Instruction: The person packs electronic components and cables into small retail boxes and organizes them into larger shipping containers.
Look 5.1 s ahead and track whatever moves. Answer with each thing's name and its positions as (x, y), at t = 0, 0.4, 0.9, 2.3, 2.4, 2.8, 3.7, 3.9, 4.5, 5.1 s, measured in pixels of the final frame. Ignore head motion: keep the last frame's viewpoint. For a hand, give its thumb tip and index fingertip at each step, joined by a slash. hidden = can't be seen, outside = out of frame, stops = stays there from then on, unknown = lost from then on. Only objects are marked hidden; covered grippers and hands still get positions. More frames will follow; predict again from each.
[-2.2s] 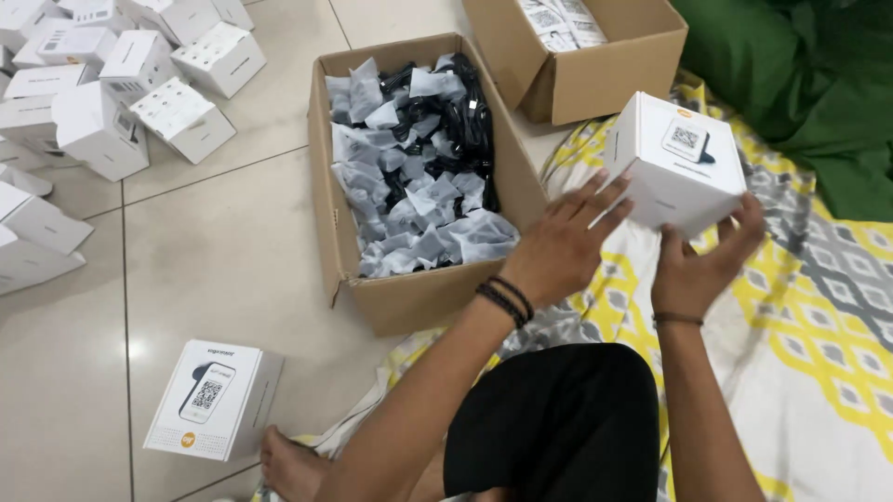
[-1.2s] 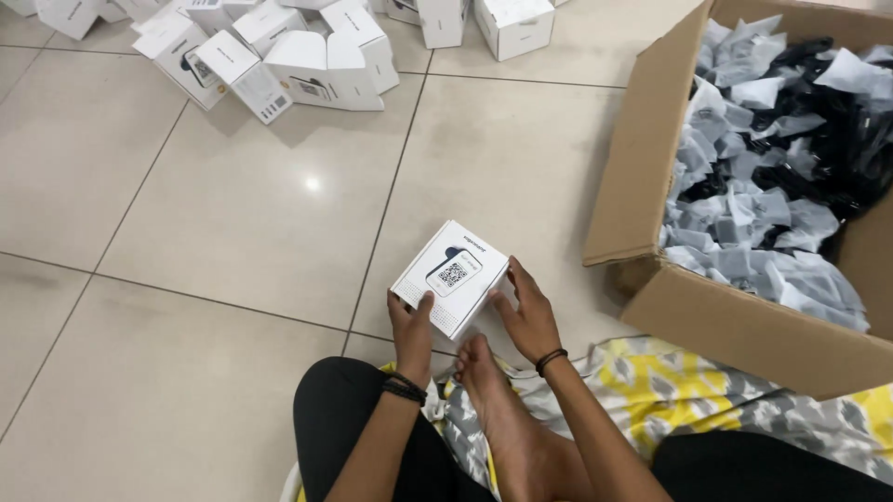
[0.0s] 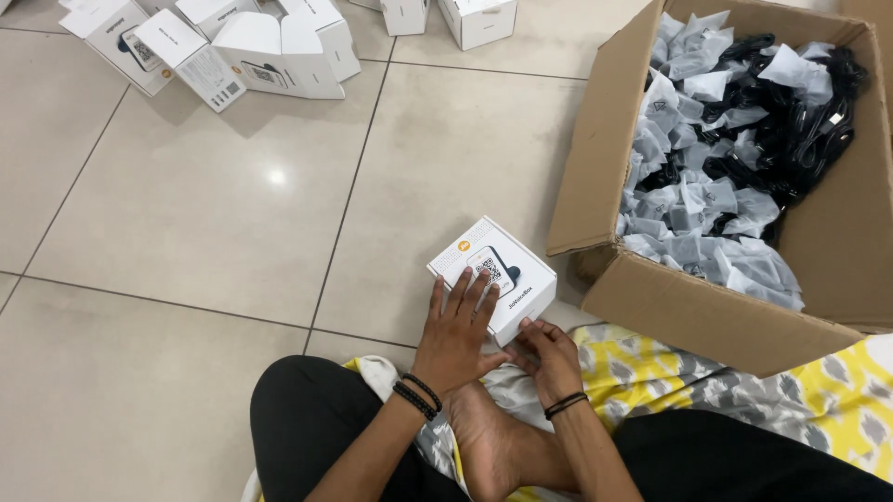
white retail box with QR picture: (491, 276) (492, 271) (498, 288) (503, 299) (498, 296) (496, 296) (505, 278) stops
white folded cardboard insert: hidden hidden hidden (490, 247) (439, 244) (373, 274) (365, 284) stops
coiled black cable: hidden hidden hidden hidden hidden hidden hidden hidden (857, 231) (829, 242)
left hand: (510, 359)/(495, 285) (511, 354)/(509, 301) (479, 346)/(490, 320) (476, 282)/(449, 230) (431, 267)/(398, 219) (370, 291)/(342, 259) (682, 195)/(678, 182) (689, 201)/(681, 170) (781, 171)/(768, 174) (672, 188)/(662, 189)
right hand: (528, 323)/(526, 325) (526, 323)/(522, 321) (499, 352)/(503, 327) (495, 363)/(504, 324) (495, 364)/(503, 329) (491, 363)/(501, 324) (787, 259)/(786, 257) (787, 252)/(785, 251) (830, 241)/(853, 228) (811, 252)/(831, 236)

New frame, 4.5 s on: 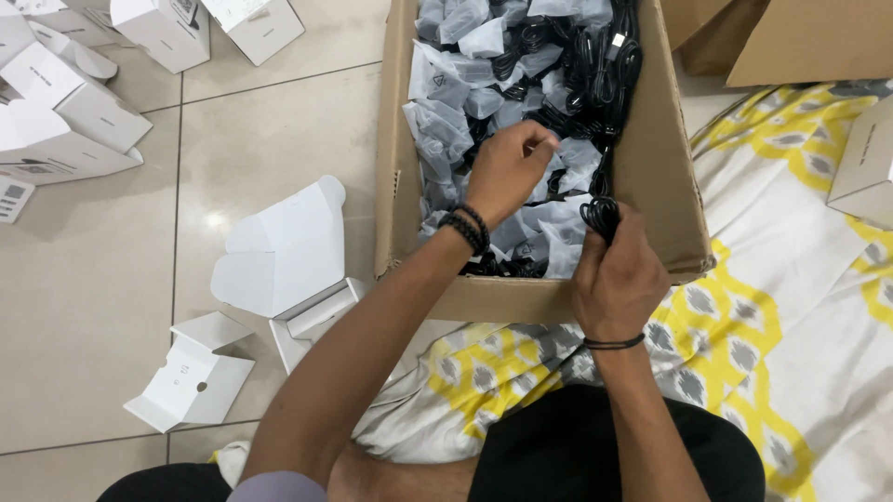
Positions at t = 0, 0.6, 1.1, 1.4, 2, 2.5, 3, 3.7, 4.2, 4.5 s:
white folded cardboard insert: (193, 374) (193, 374) (193, 374) (193, 374) (193, 374) (193, 374) (193, 374) (193, 374) (190, 376) (196, 351)
coiled black cable: (601, 216) (578, 234) (278, 373) (271, 382) stops
adapter in translucent bag: hidden (415, 242) (253, 413) (282, 398) (292, 407) (335, 344) (322, 343) (311, 351) (300, 364) (300, 364)
left hand: (554, 146)/(549, 149) (401, 223)/(400, 223) (256, 381)/(259, 378) (263, 379)/(247, 359) (283, 397)/(294, 375) (301, 369)/(290, 336) (304, 363)/(305, 333) (304, 361)/(306, 329) (156, 410)/(103, 416) (136, 436)/(142, 402)
right hand: (593, 224)/(608, 206) (578, 241)/(590, 221) (315, 375)/(287, 342) (313, 423)/(316, 375) (331, 411)/(336, 332) (350, 327)/(358, 346) (345, 316)/(355, 332) (340, 341)/(344, 324) (244, 352)/(242, 328) (215, 378)/(225, 336)

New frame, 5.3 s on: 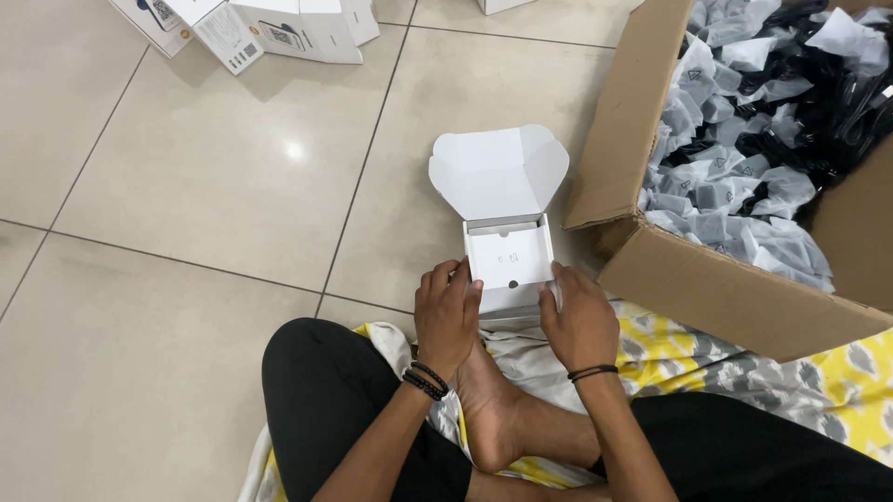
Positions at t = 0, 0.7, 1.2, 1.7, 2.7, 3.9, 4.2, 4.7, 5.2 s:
white retail box with QR picture: (509, 265) (509, 265) (509, 265) (511, 245) (512, 247) (541, 243) (546, 258) (541, 259) (535, 254)
white folded cardboard insert: (508, 262) (506, 256) (511, 246) (513, 242) hidden hidden hidden hidden hidden
left hand: (478, 284)/(468, 261) (491, 284)/(471, 215) (496, 275)/(494, 250) (462, 196)/(463, 182) (431, 209)/(472, 206) (504, 269)/(502, 224) (512, 266)/(502, 234) (507, 258)/(500, 233) (499, 256)/(492, 222)
right hand: (544, 287)/(556, 265) (541, 297)/(559, 250) (539, 305)/(553, 250) (556, 196)/(548, 181) (618, 206)/(565, 203) (575, 284)/(601, 229) (603, 280)/(609, 238) (593, 278)/(602, 243) (582, 272)/(593, 235)

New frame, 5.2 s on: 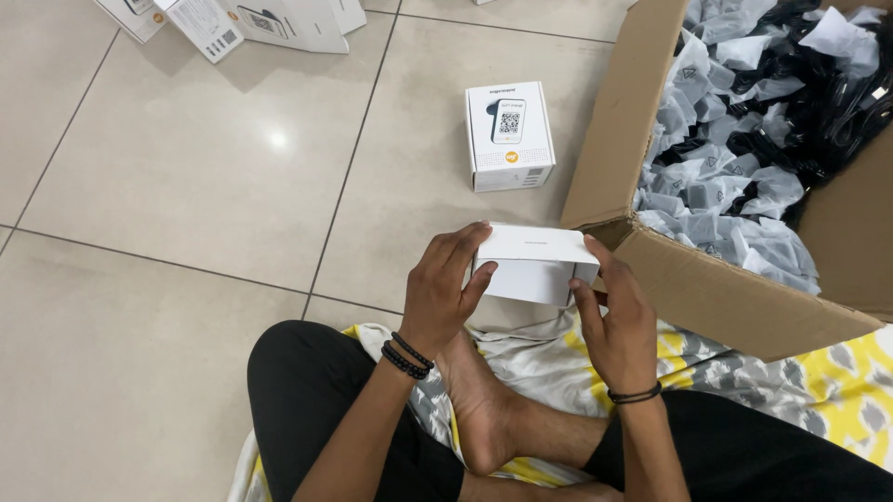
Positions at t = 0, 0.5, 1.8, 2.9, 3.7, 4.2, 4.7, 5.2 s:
white retail box with QR picture: (532, 265) (528, 279) (565, 310) outside hidden hidden hidden hidden
white retail box with QR picture: (509, 135) (509, 135) (509, 135) (509, 135) (484, 231) (490, 272) (496, 279) (524, 295)
left hand: (493, 265)/(486, 230) (498, 337)/(494, 244) (526, 311)/(507, 250) (786, 206)/(829, 148) (480, 272)/(456, 244) (463, 241)/(447, 221) (523, 317)/(517, 227) (512, 312)/(489, 220)
right hand: (578, 281)/(589, 243) (537, 336)/(570, 249) (577, 363)/(617, 282) (864, 288)/outside (633, 285)/(637, 271) (539, 306)/(536, 278) (546, 328)/(593, 246) (565, 325)/(585, 271)

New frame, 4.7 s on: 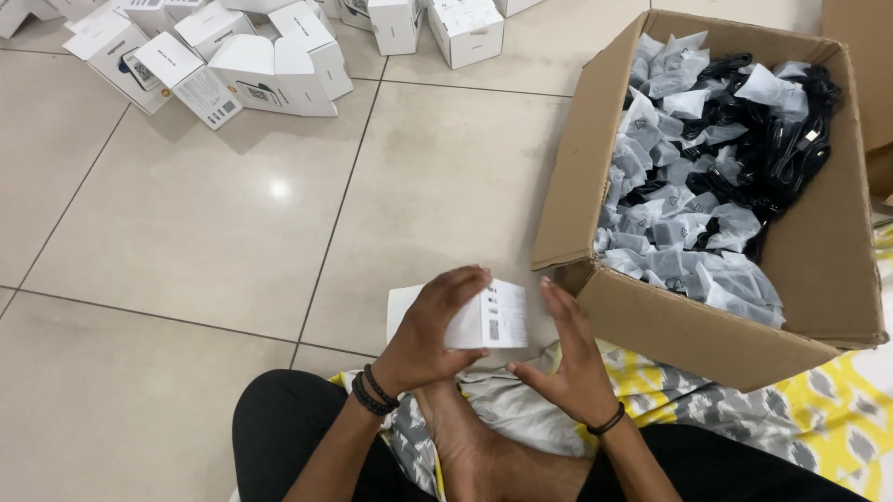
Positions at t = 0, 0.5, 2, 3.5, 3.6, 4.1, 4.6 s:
white retail box with QR picture: (463, 317) (494, 330) (487, 275) (516, 304) (511, 293) (503, 295) (505, 300)
white folded cardboard insert: hidden hidden hidden hidden (519, 298) (511, 291) (479, 259)
left hand: (489, 351)/(476, 268) (480, 347)/(454, 263) (448, 284)/(424, 265) (523, 371)/(530, 359) (515, 319)/(502, 269) (499, 308)/(490, 280) (466, 289)/(447, 232)
right hand: (515, 361)/(550, 282) (534, 358)/(551, 305) (517, 334)/(531, 287) (511, 366)/(515, 341) (504, 357)/(514, 333) (500, 362)/(508, 325) (502, 364)/(511, 332)

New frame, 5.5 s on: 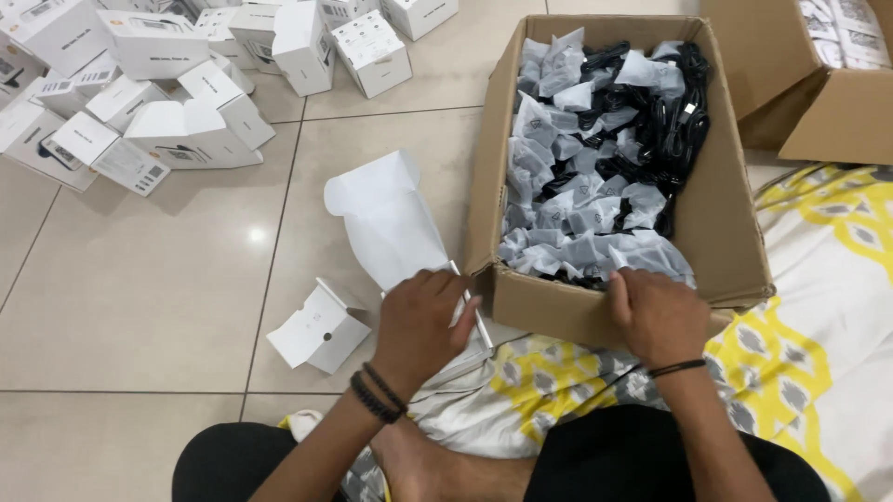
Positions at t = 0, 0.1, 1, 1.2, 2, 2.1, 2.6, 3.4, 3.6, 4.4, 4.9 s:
coiled black cable: hidden hidden hidden hidden hidden hidden (622, 158) (435, 321) stops
adapter in translucent bag: hidden hidden hidden hidden (646, 227) (646, 225) (641, 226) (539, 356) (483, 369) (445, 359) (439, 308)
left hand: (474, 301)/(467, 286) (552, 270)/(546, 254) (621, 160)/(624, 163) (607, 174)/(606, 175) (632, 203)/(639, 210) (628, 173)/(626, 179) (618, 170)/(635, 160) (480, 363)/(478, 331) (459, 383)/(467, 371) (421, 354)/(421, 346) (416, 349)/(399, 308)
right hand: (612, 278)/(622, 288) (611, 272)/(620, 286) (612, 253)/(622, 264) (610, 257)/(623, 269) (642, 242)/(660, 215) (639, 238)/(657, 215) (630, 232)/(654, 210) (551, 354)/(572, 326) (510, 371)/(522, 339) (446, 375)/(446, 354) (439, 304)/(443, 312)

